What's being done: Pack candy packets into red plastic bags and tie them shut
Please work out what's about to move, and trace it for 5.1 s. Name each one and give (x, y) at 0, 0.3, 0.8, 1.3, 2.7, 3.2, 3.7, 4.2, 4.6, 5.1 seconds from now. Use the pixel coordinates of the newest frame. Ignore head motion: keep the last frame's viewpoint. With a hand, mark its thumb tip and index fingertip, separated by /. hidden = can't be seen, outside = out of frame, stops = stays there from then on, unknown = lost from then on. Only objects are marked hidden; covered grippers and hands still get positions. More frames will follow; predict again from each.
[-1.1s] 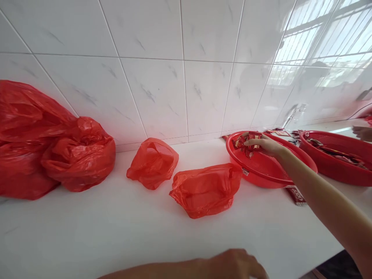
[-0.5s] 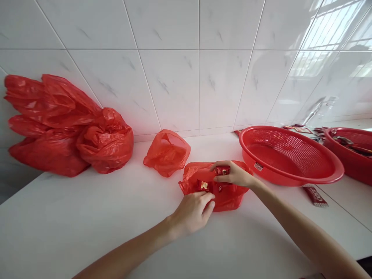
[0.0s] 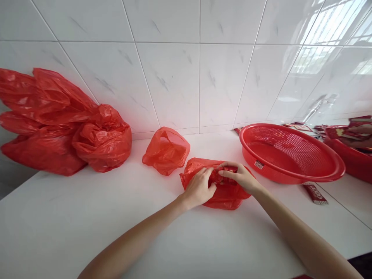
handful of red candy packets: (221, 178) (225, 181) (220, 180) (221, 180) (220, 181) (218, 182) (222, 179) (214, 182) (225, 181) (222, 177)
left hand: (212, 183)/(218, 174) (213, 186)/(219, 181) (210, 168)/(214, 169) (211, 176)/(215, 176) (211, 172)/(210, 180) (214, 177)/(214, 176) (217, 184)/(217, 174) (205, 177)/(208, 165) (223, 187)/(227, 184) (224, 172)/(225, 173)
right hand: (218, 172)/(218, 173) (221, 168)/(223, 172) (222, 166)/(225, 172) (223, 171)/(221, 166) (224, 176)/(220, 167) (218, 177)/(218, 166) (229, 168)/(224, 160) (222, 174)/(220, 164) (235, 174)/(228, 160) (229, 166)/(228, 167)

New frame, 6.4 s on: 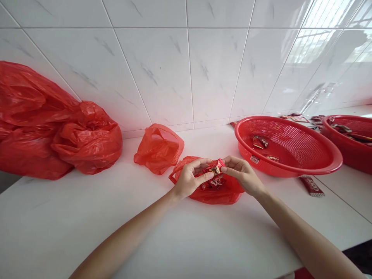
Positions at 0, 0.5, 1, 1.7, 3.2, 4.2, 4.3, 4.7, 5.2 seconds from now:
red plastic bag: (209, 184) (210, 182) (211, 181) (208, 177) (209, 175) stops
handful of red candy packets: (216, 175) (207, 180) (207, 180) (205, 175) (212, 172) (211, 170) (210, 174) (210, 173) (207, 170)
left hand: (214, 173)/(214, 162) (200, 191)/(202, 176) (200, 188)/(196, 182) (196, 179)/(202, 177) (198, 169)/(203, 168) (206, 174)/(210, 163) (211, 178)/(214, 167) (202, 186)/(209, 172) (191, 182)/(188, 185)
right hand: (221, 167)/(220, 168) (215, 180)/(212, 165) (214, 183)/(211, 179) (215, 186)/(208, 171) (220, 176)/(215, 168) (223, 169)/(218, 168) (224, 165)/(219, 167) (220, 181)/(214, 157) (222, 179)/(222, 173)

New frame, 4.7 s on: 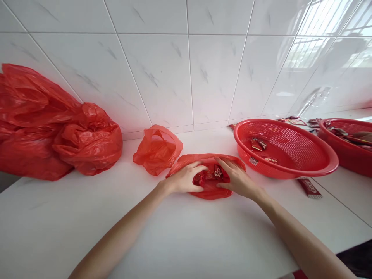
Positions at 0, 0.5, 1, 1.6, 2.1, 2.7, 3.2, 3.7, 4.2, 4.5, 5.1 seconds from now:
red plastic bag: (209, 177) (208, 174) (206, 173) (208, 169) (206, 172) (203, 164) (205, 171) (207, 156) (203, 154) (205, 157) (203, 158)
left hand: (202, 188)/(208, 174) (191, 184)/(188, 187) (187, 186)/(193, 186) (183, 165)/(188, 167) (169, 164)/(178, 155) (175, 121)/(173, 109) (226, 123)/(222, 113) (194, 106)/(190, 94) (164, 116)/(152, 102) (182, 130)/(168, 118) (186, 137)/(180, 135)
right hand: (219, 183)/(214, 159) (222, 181)/(221, 175) (225, 176)/(226, 174) (234, 158)/(234, 161) (240, 168)/(230, 170) (245, 121)/(247, 113) (224, 127)/(222, 113) (230, 112)/(222, 122) (229, 116)/(227, 121) (229, 117)/(228, 120) (220, 139)/(219, 137)

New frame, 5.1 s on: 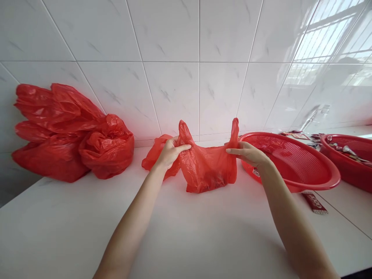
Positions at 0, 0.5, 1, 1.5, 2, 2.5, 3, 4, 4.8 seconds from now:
red plastic bag: (209, 167) (208, 153) (216, 169) (206, 173) (207, 180) (207, 182) (206, 181) (199, 180) (200, 184)
left hand: (195, 147)/(189, 144) (181, 135)/(178, 136) (185, 133)/(184, 138) (197, 139)/(202, 145) (206, 150)/(205, 143) (211, 167)/(206, 172) (202, 160)/(206, 162) (197, 160)/(195, 158) (211, 143)/(204, 156)
right hand: (225, 150)/(224, 148) (231, 135)/(232, 137) (235, 136)/(236, 145) (208, 149)/(214, 158) (205, 168)/(212, 171) (215, 163)/(212, 161) (210, 155)/(207, 155) (227, 182)/(233, 187) (201, 186)/(193, 170)

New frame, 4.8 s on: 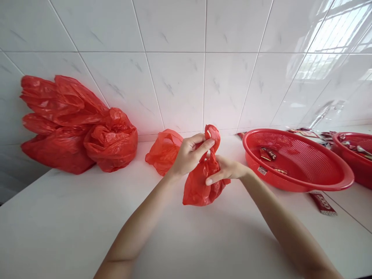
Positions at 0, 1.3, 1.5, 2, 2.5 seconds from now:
left hand: (216, 138)/(208, 152) (206, 133)/(196, 148) (206, 134)/(200, 147) (207, 132)/(197, 147) (196, 127)/(190, 140)
right hand: (205, 182)/(197, 166) (201, 173)/(191, 169) (203, 161)/(190, 167) (198, 166)/(202, 173) (198, 161)/(204, 171)

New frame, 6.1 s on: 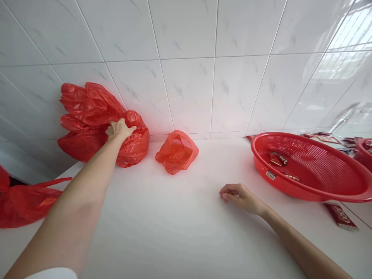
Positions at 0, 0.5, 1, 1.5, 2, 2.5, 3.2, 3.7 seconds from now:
empty red plastic bag: hidden hidden (197, 152) (221, 165) (219, 168) (213, 185) (213, 176) (215, 189)
right hand: (222, 196)/(221, 199) (222, 196)/(221, 199) (226, 185)/(220, 177) (240, 169)/(236, 175) (240, 167)/(235, 175) (239, 168)/(230, 178) (243, 173)/(249, 178) (244, 173)/(245, 177)

